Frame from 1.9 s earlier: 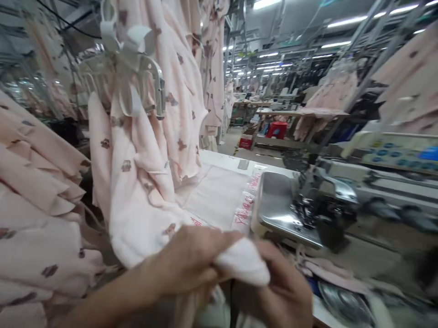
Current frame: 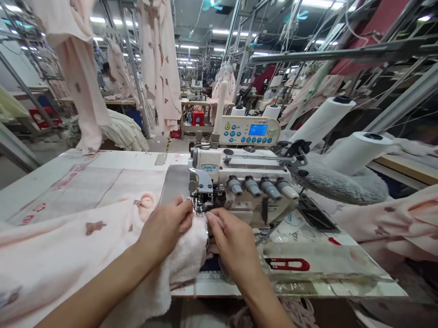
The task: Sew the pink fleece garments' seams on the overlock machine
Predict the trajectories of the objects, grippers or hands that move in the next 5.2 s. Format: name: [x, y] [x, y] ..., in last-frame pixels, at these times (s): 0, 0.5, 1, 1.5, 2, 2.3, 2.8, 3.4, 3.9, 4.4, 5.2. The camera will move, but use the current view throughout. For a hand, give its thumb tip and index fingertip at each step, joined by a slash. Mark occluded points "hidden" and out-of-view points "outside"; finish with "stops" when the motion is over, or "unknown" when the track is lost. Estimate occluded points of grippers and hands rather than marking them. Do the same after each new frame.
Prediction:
pink fleece garment with bear print: [96, 255] [99, 251] [103, 257] [87, 265] [95, 255] [101, 254] [83, 271] [60, 287] [56, 288] [57, 291] [78, 273]
left hand: [186, 213]/[185, 220] [187, 211]/[188, 219] [184, 210]/[184, 218] [189, 213]/[187, 217] [192, 211]/[186, 217] [190, 208]/[186, 212] [188, 206]/[186, 210] [185, 293]/[203, 279] [189, 293]/[202, 283] [195, 277]/[199, 274] [181, 180]/[178, 179]
right hand: [212, 214]/[207, 221] [213, 211]/[210, 220] [222, 224]/[218, 218] [204, 248]/[196, 256] [208, 248]/[201, 225] [206, 246]/[201, 222] [205, 241]/[202, 218] [204, 281]/[211, 242] [202, 288]/[211, 243] [216, 283]/[203, 278] [210, 227]/[204, 223]

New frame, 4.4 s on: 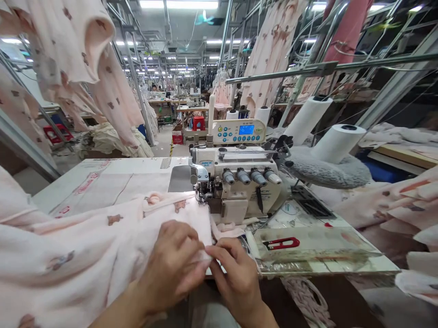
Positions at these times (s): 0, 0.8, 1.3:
pink fleece garment with bear print: [103, 251] [110, 249] [85, 238]
left hand: [199, 244]/[202, 243] [185, 177]/[183, 177] [171, 166]/[167, 162]
right hand: [217, 252]/[207, 248] [211, 211]/[206, 210] [199, 244]/[192, 240]

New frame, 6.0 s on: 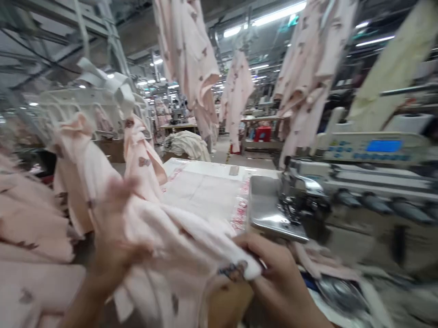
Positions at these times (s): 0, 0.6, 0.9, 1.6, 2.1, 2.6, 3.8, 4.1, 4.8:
pink fleece garment with bear print: [161, 241] [186, 226] [193, 217] [211, 215] [220, 214] [217, 211] [224, 214] stops
right hand: [235, 256]/[226, 252] [312, 294]/[297, 281] [310, 229]/[302, 220] [314, 222]/[315, 228] [315, 220]/[315, 228] [318, 218]/[313, 225] [316, 245]/[298, 241] [318, 244]/[298, 239] [314, 241]/[296, 236]

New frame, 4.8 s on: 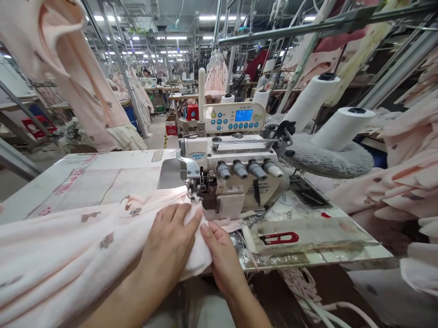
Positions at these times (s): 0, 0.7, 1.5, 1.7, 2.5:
pink fleece garment with bear print: [92, 251] [75, 266] [73, 269] [78, 263] [89, 256]
left hand: [188, 230]/[202, 212] [186, 255]/[196, 254] [188, 263]/[199, 258] [180, 209]/[182, 203] [177, 172]/[175, 170]
right hand: [202, 225]/[193, 222] [202, 251]/[200, 252] [213, 253]/[203, 246] [214, 255]/[201, 254] [205, 213]/[200, 213]

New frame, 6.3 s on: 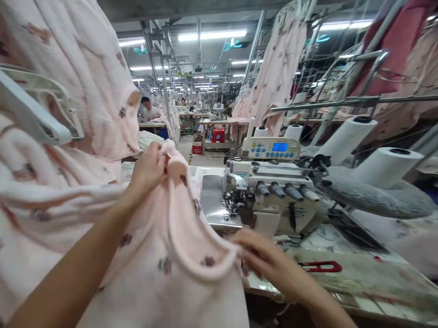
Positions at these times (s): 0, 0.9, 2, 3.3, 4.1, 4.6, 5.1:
pink fleece garment with bear print: [130, 251] [163, 220] [156, 229] [174, 219] [162, 233] [159, 226] [168, 223]
left hand: [171, 164]/[170, 158] [226, 210]/[227, 214] [225, 209]/[225, 213] [231, 221]/[241, 215] [234, 261]/[244, 253] [222, 208]/[221, 204] [218, 194]/[216, 194]
right hand: [238, 256]/[228, 254] [245, 210]/[243, 217] [241, 226]/[238, 242] [245, 230]/[242, 217] [240, 268]/[236, 264] [253, 264]/[242, 257] [251, 242]/[244, 235]

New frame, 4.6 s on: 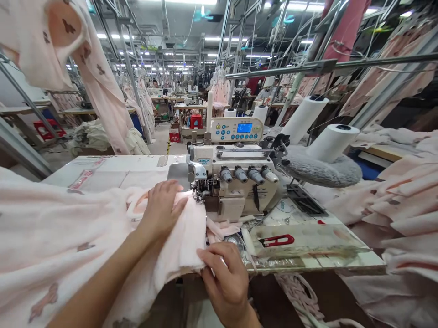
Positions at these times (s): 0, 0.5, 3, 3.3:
pink fleece garment with bear print: [92, 241] [112, 233] hidden hidden
left hand: [183, 202]/[183, 197] [182, 186]/[181, 186] outside outside
right hand: [212, 258]/[200, 255] [212, 234]/[203, 229] unknown

